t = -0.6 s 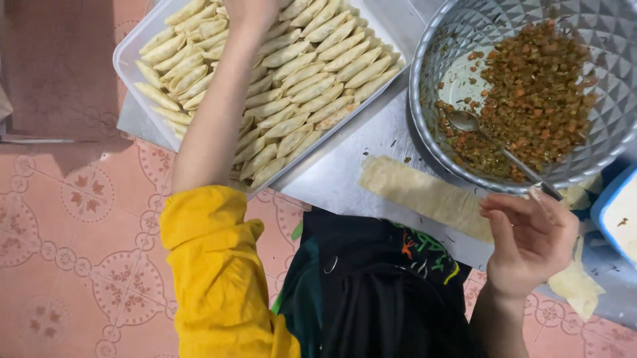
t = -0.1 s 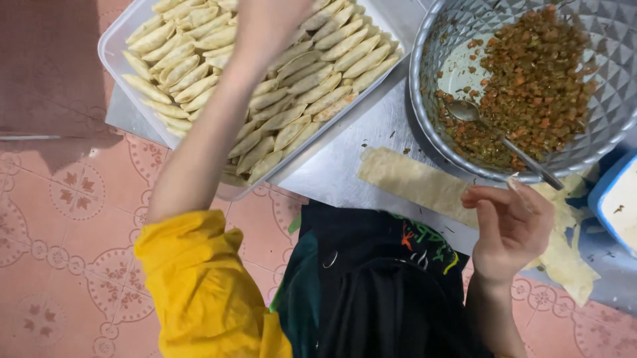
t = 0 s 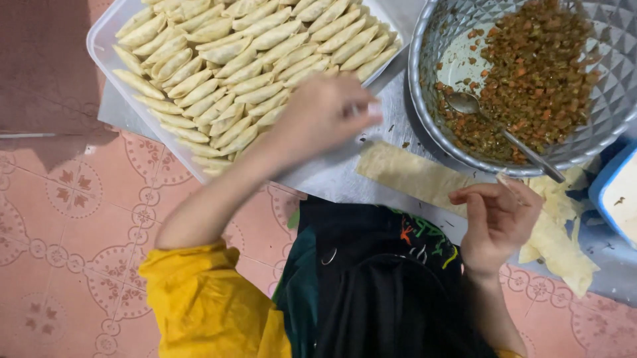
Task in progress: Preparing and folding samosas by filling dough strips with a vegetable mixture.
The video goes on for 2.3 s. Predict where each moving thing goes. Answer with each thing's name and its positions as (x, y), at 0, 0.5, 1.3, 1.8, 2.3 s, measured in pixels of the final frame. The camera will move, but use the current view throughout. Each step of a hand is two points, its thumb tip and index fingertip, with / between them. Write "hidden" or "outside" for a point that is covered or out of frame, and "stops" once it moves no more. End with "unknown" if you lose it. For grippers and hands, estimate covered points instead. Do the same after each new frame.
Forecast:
thin pale dough strip: (426, 182) (440, 177) (524, 211) (483, 234) (478, 207)
left hand: (371, 108)/(366, 100) (397, 173)/(393, 167) (385, 174)/(392, 169) (467, 243)/(477, 218) (448, 204)/(464, 187)
right hand: (473, 196)/(502, 184) (423, 199)/(459, 172) (550, 226)/(578, 227) (527, 227)/(574, 224) (540, 198)/(599, 162)

